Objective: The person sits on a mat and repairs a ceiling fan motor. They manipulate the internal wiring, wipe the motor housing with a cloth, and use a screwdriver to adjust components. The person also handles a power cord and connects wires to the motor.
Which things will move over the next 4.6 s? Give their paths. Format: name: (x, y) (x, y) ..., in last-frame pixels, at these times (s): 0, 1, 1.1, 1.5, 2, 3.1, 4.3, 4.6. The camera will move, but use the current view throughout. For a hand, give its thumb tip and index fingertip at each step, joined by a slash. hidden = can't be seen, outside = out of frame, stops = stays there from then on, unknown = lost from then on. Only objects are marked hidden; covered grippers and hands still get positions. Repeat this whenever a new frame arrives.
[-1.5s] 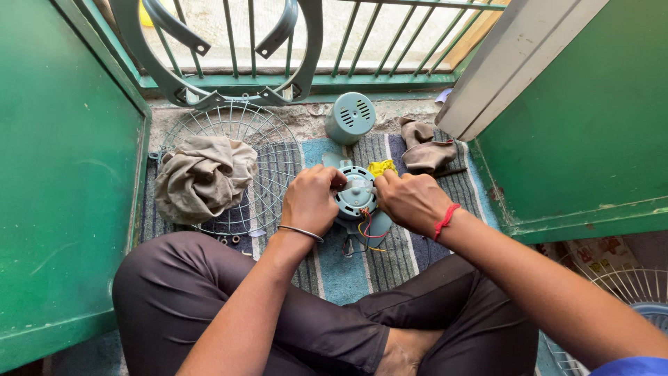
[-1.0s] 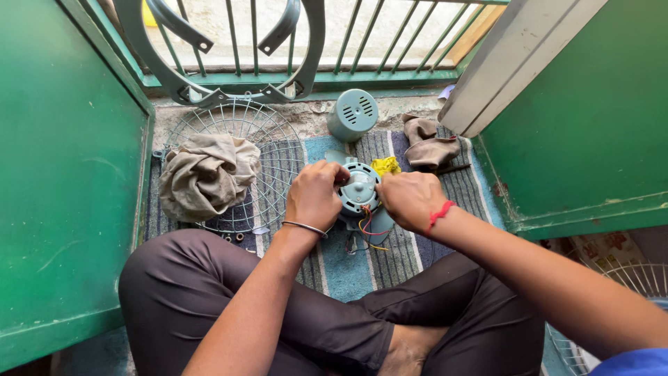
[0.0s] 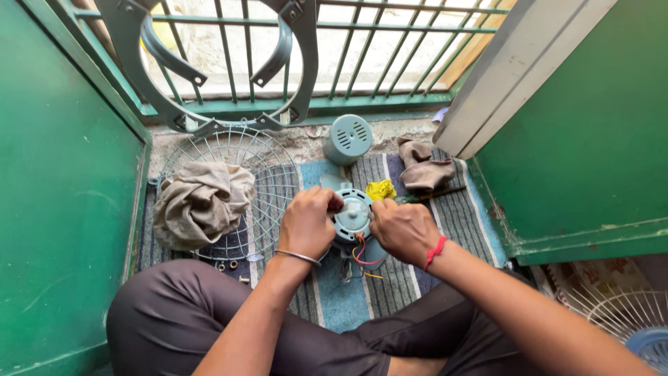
pale blue vented motor cover: (349, 139) (371, 136) (370, 129) (327, 192) (304, 222) (264, 264) stops
large beige rag: (202, 204) (202, 204) (202, 204) (202, 204) (202, 204) (202, 204) (390, 284) (429, 273)
brown cloth: (423, 167) (423, 167) (423, 167) (423, 167) (423, 167) (420, 164) (448, 193) (448, 193)
left hand: (326, 210)/(336, 207) (371, 160)/(379, 104) (374, 155)/(374, 108) (335, 200)/(303, 151) (309, 217)/(269, 185) (336, 259)/(319, 210) (378, 262)/(374, 234) (342, 223)/(331, 202)
right hand: (372, 220)/(382, 217) (438, 196)/(443, 185) (437, 195)/(441, 184) (361, 259)/(370, 249) (372, 268)/(369, 278) (431, 182)/(440, 171) (416, 253)/(419, 245) (466, 219)/(470, 223)

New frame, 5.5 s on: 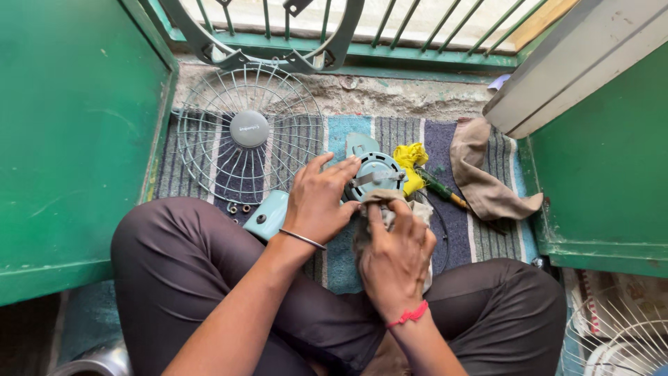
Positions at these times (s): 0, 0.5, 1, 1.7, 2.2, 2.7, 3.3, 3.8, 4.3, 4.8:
pale blue fan motor with blades and wires: (376, 178) (374, 176) (375, 174) (375, 175) (373, 172) (376, 177) (374, 170) (386, 167) (383, 171) (381, 183)
large beige rag: (397, 219) (370, 236) (364, 237) (364, 245) (358, 243) (332, 273) (332, 156) (331, 151) (317, 161) (324, 180)
left hand: (355, 205)/(358, 162) (353, 202)/(357, 161) (357, 202)/(358, 154) (360, 203)/(368, 157) (353, 197)/(365, 155) (327, 228)/(318, 180) (367, 184)/(363, 175) (382, 153)/(384, 126) (377, 137)/(378, 111) (339, 230)/(354, 217)
right hand: (373, 232)/(371, 199) (383, 232)/(370, 189) (375, 232)/(380, 180) (373, 240)/(378, 191) (374, 251)/(369, 209) (394, 217)/(412, 190) (395, 152)/(386, 143) (400, 155)/(392, 144) (398, 155)/(387, 144) (394, 158)/(390, 144)

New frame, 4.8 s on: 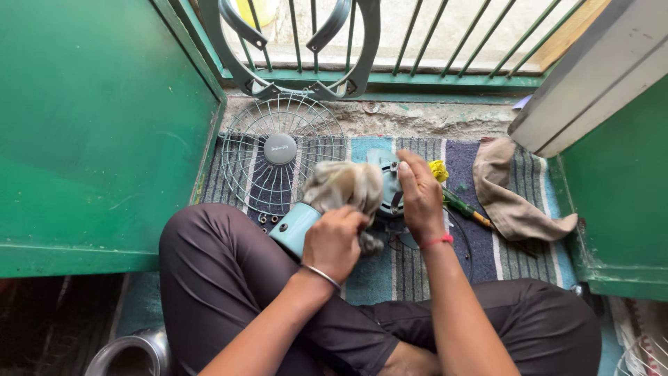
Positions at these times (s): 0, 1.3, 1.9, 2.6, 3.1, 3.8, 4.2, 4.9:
pale blue fan motor with blades and wires: (392, 189) (390, 182) (389, 184) (388, 188) (393, 177) (385, 182) stops
large beige rag: (344, 190) (406, 218) (406, 222) (365, 251) (334, 198) (353, 204) (324, 208) (304, 196)
left hand: (353, 234)/(368, 222) (370, 206)/(377, 165) (375, 210)/(377, 173) (376, 255)/(377, 222) (374, 196)/(386, 164) (368, 169)/(383, 160) (357, 211)/(355, 198) (351, 205)/(360, 188)
right hand: (404, 166)/(402, 154) (407, 244)/(400, 214) (414, 230)/(405, 186) (376, 272)/(371, 243) (396, 183)/(402, 162) (388, 171)/(396, 165) (387, 168)/(392, 165) (393, 170)/(399, 162)

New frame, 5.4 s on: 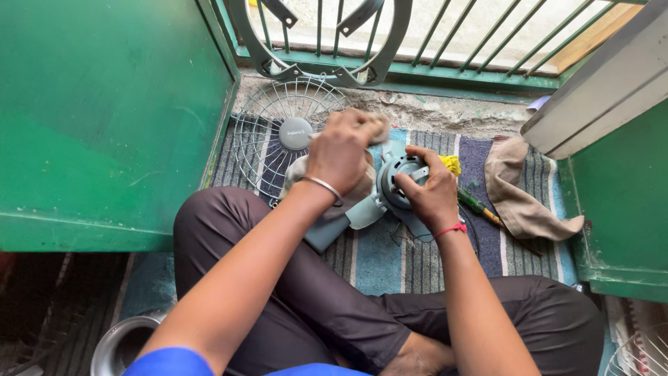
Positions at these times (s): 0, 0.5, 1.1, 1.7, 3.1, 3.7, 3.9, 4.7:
large beige rag: (329, 167) (332, 177) (325, 177) (324, 172) (324, 183) (354, 217) (340, 222) (345, 211)
left hand: (358, 143)/(378, 131) (366, 206)/(372, 195) (355, 196)/(368, 179) (367, 189)/(370, 173) (369, 207)/(369, 200) (361, 173)/(366, 165) (378, 222)/(377, 196) (373, 231)/(380, 216)
right hand: (400, 174)/(413, 149) (404, 171)/(416, 155) (405, 169)/(414, 153) (404, 166)/(422, 157) (408, 153)/(415, 155) (396, 159)/(415, 146) (406, 163)/(412, 152) (416, 165)/(419, 155)

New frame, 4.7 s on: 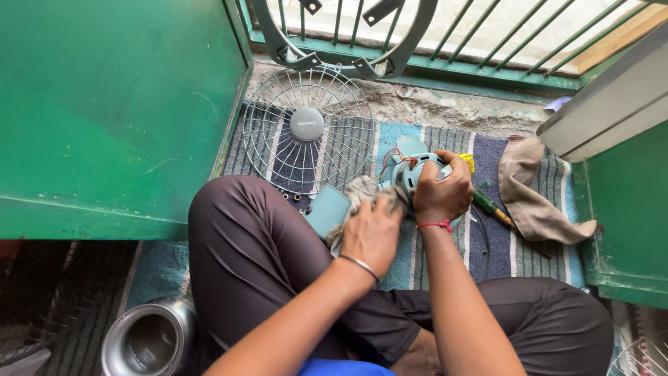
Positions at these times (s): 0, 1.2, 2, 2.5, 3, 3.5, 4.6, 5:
pale blue fan motor with blades and wires: (421, 178) (419, 172) (420, 167) (421, 170) (412, 170) (428, 175) (427, 182) (435, 184)
large beige rag: (360, 206) (386, 222) (374, 184) (428, 218) (512, 237) (475, 205) (457, 205) (458, 235)
left hand: (389, 228)/(396, 213) (397, 186)/(402, 161) (406, 216)/(392, 171) (423, 225)/(435, 217) (406, 193)/(388, 182) (407, 184)/(402, 146) (427, 211)/(417, 160) (415, 211)/(418, 166)
right hand: (436, 163)/(439, 153) (429, 166)/(426, 150) (432, 162)/(427, 146) (457, 157)/(475, 133) (560, 216)/(558, 206) (475, 192)/(469, 183) (448, 175)/(450, 168) (465, 211)/(470, 207)

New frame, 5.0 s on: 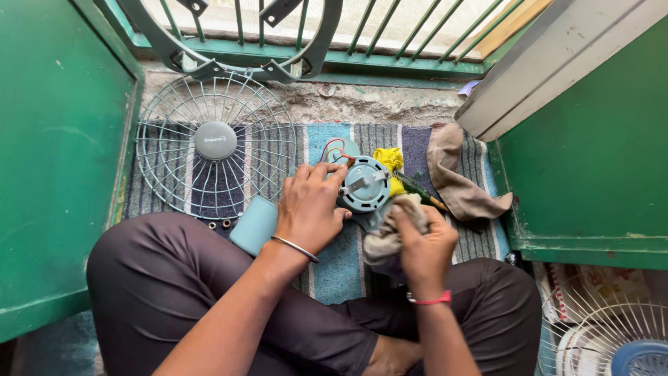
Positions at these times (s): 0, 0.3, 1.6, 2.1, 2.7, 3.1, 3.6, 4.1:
pale blue fan motor with blades and wires: (364, 184) (359, 186) (364, 183) (356, 188) (365, 194) stops
large beige rag: (395, 232) (393, 233) (411, 234) (492, 222) (508, 240) stops
black power cord: (424, 229) (424, 229) (424, 229) (424, 229) (424, 229) (426, 241) (378, 226) (346, 256)
left hand: (350, 215)/(343, 168) (345, 212)/(339, 190) (350, 211)/(342, 195) (321, 206)/(302, 166) (340, 214)/(329, 182) (338, 213)/(326, 187) (341, 269)/(347, 234) (373, 250)/(383, 274)
right hand: (398, 206)/(401, 200) (366, 215)/(364, 194) (384, 226)/(376, 190) (486, 221)/(508, 191) (329, 254)/(345, 229) (342, 245)/(346, 231) (399, 242)/(383, 253) (376, 315)/(353, 304)

